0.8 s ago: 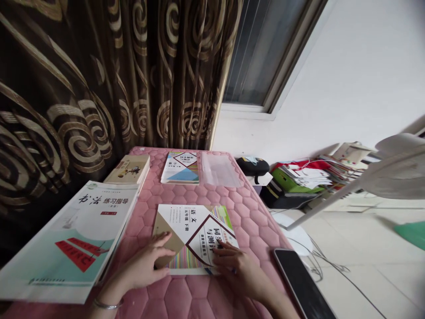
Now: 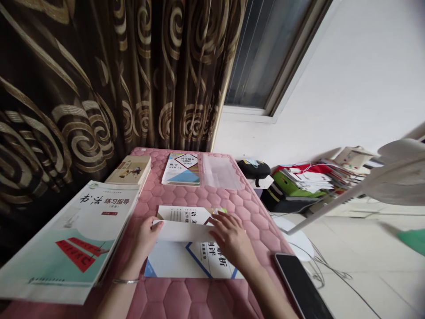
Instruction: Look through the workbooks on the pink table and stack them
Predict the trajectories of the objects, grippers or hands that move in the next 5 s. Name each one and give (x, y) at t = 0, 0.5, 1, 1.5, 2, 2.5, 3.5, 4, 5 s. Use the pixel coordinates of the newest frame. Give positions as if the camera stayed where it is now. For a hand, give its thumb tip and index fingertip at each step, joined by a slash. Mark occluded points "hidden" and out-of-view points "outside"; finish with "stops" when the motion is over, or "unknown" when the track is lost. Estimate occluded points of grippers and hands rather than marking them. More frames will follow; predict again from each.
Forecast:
left hand: (162, 221)/(161, 225) (204, 289)/(205, 268) (201, 275)/(203, 261) (204, 285)/(206, 279) (161, 207)/(162, 205) (172, 185)/(171, 187) unknown
right hand: (212, 231)/(206, 222) (194, 229)/(181, 214) (186, 226)/(182, 206) (180, 229)/(174, 208) (174, 217)/(179, 201) (172, 218)/(174, 199) (170, 230)/(172, 209) unknown

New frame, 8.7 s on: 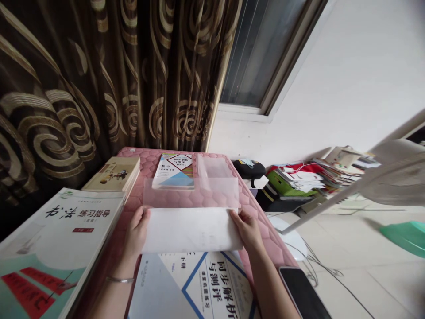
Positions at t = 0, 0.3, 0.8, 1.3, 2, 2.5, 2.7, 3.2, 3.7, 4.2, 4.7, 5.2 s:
clear plastic book cover: (191, 193) (191, 193) (191, 194) (191, 194) (191, 194) (191, 193) (191, 193) (190, 193) (193, 193) (195, 194) (190, 205) (190, 202)
left hand: (151, 210)/(151, 214) (151, 209)/(151, 214) (151, 209)/(152, 213) (151, 210)/(151, 214) (151, 210)/(151, 215) (151, 209)/(150, 215) (151, 209)/(149, 217) (150, 210)/(150, 215) (150, 209)/(150, 216) (149, 211)/(148, 218) (148, 217)/(148, 226) (148, 215)/(147, 225)

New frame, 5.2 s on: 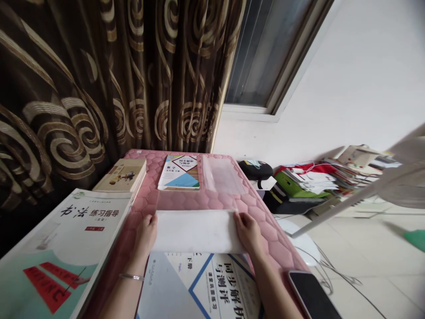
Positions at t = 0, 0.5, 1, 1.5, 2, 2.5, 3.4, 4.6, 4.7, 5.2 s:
clear plastic book cover: (196, 203) (196, 196) (198, 190) stops

